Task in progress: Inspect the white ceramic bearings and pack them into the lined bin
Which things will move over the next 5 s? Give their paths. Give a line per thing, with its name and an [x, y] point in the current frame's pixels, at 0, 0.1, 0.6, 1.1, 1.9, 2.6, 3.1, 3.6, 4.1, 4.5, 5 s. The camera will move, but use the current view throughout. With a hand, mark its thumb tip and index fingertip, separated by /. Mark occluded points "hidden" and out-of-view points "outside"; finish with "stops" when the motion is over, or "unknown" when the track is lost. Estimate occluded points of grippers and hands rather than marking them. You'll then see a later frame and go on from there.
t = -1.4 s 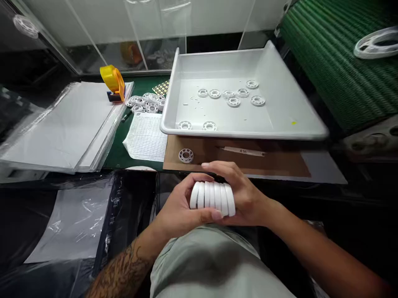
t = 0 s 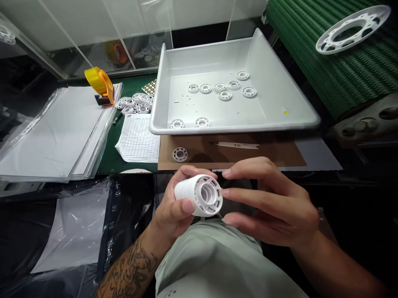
stack of white ceramic bearings: [199, 195] [198, 196] [199, 198] [198, 190] [197, 188] [196, 190] [194, 188] [197, 185] [236, 187] [238, 184] [231, 191]
left hand: [195, 203]/[199, 175] [196, 204]/[199, 176] [200, 206]/[199, 179] [196, 186]/[204, 174] [201, 190]/[205, 171] [198, 199]/[201, 173] [193, 187]/[203, 171] [197, 172]/[203, 164] [208, 192]/[204, 173] [200, 190]/[202, 172] [197, 192]/[203, 172]
right hand: [226, 213]/[223, 197] [226, 215]/[221, 203] [220, 213]/[215, 203] [238, 202]/[227, 188] [220, 204]/[216, 193] [220, 215]/[214, 195] [213, 207]/[211, 196] [256, 156]/[239, 161] [210, 207]/[211, 193] [219, 205]/[217, 192] [203, 207]/[205, 192]

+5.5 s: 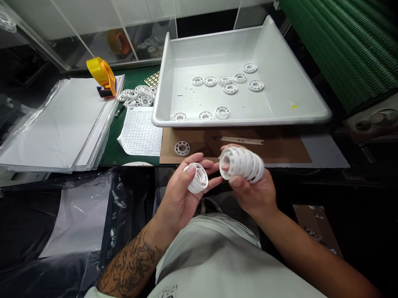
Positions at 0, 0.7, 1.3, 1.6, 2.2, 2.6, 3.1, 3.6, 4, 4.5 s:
stack of white ceramic bearings: [241, 165] [238, 176] [247, 163] [234, 178] [229, 193] [231, 193] [208, 189] [202, 194] [210, 199] [207, 203]
left hand: [197, 162]/[203, 158] [199, 176]/[202, 161] [168, 156]/[201, 158] [174, 168]/[204, 158] [227, 207]/[224, 174] [234, 223]/[221, 175] [236, 205]/[221, 188] [190, 160]/[213, 173] [199, 188]/[191, 178] [221, 233]/[211, 213]
right hand: [230, 177]/[226, 165] [210, 194]/[216, 179] [240, 176]/[234, 162] [208, 195]/[214, 163] [222, 195]/[222, 161] [223, 204]/[223, 162] [204, 199]/[212, 198] [197, 194]/[183, 179] [204, 224]/[190, 181] [205, 223]/[182, 178]

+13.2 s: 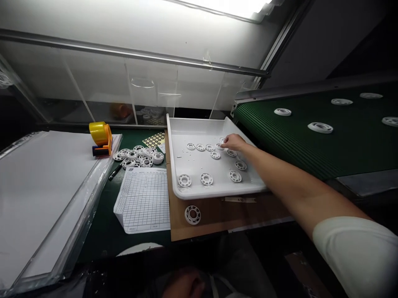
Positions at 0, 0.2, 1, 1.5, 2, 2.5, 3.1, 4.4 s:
long stack of white ceramic bearings: [223, 146] [232, 156] [237, 173] [234, 176] [230, 175] [205, 172] [189, 171] [200, 145]
left hand: [201, 288]/[202, 286] [199, 287]/[201, 290] [191, 270]/[194, 276] [191, 271]/[194, 276] [192, 271]/[195, 276] [190, 270]/[193, 273] [190, 270]/[193, 272] [185, 266]/[187, 259]
right hand: [221, 148]/[224, 147] [230, 157]/[235, 156] [231, 173]/[236, 175] [231, 178]/[237, 178] [226, 180]/[232, 179] [201, 182]/[203, 178] [187, 182]/[189, 178] [198, 148]/[201, 147]

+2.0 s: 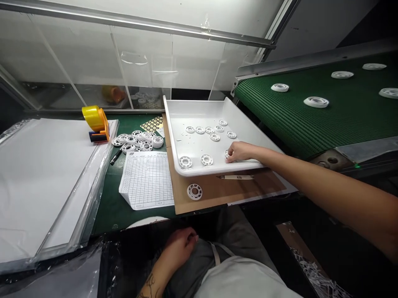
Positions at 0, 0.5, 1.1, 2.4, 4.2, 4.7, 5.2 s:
long stack of white ceramic bearings: [229, 155] [204, 152] [189, 152] [199, 127] [228, 123] [253, 233] [271, 224]
left hand: [195, 237]/[198, 241] [193, 236]/[196, 238] [193, 236]/[196, 237] [189, 233]/[190, 229] [205, 239]/[204, 242] [256, 251]/[230, 218] [282, 242]/[250, 214]
right hand: [225, 159]/[231, 158] [201, 162]/[203, 158] [187, 163]/[189, 159] [197, 130]/[200, 129] [216, 138]/[223, 131] [240, 262]/[234, 211] [275, 256]/[246, 209]

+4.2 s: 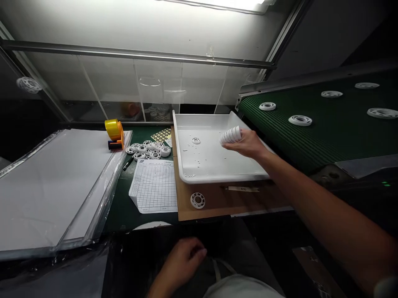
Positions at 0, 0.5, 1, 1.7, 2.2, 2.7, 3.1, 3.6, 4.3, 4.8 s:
long stack of white ceramic bearings: [231, 136] [251, 241] [269, 234] [286, 235] [293, 249] [303, 254] [287, 248] [277, 241] stops
left hand: [207, 249]/[206, 253] [251, 256]/[230, 226] [278, 252]/[249, 222] [297, 254]/[258, 225] [326, 286]/[270, 233] [345, 291]/[275, 235] [301, 256]/[261, 227] [291, 246]/[263, 223] [297, 264]/[261, 227] [291, 252]/[270, 229]
right hand: [219, 150]/[226, 143] [237, 269]/[233, 218] [271, 266]/[245, 218] [291, 268]/[262, 223] [302, 285]/[267, 227] [311, 284]/[271, 229] [273, 259]/[266, 222] [274, 261]/[256, 216] [308, 250]/[245, 213] [305, 263]/[254, 225]

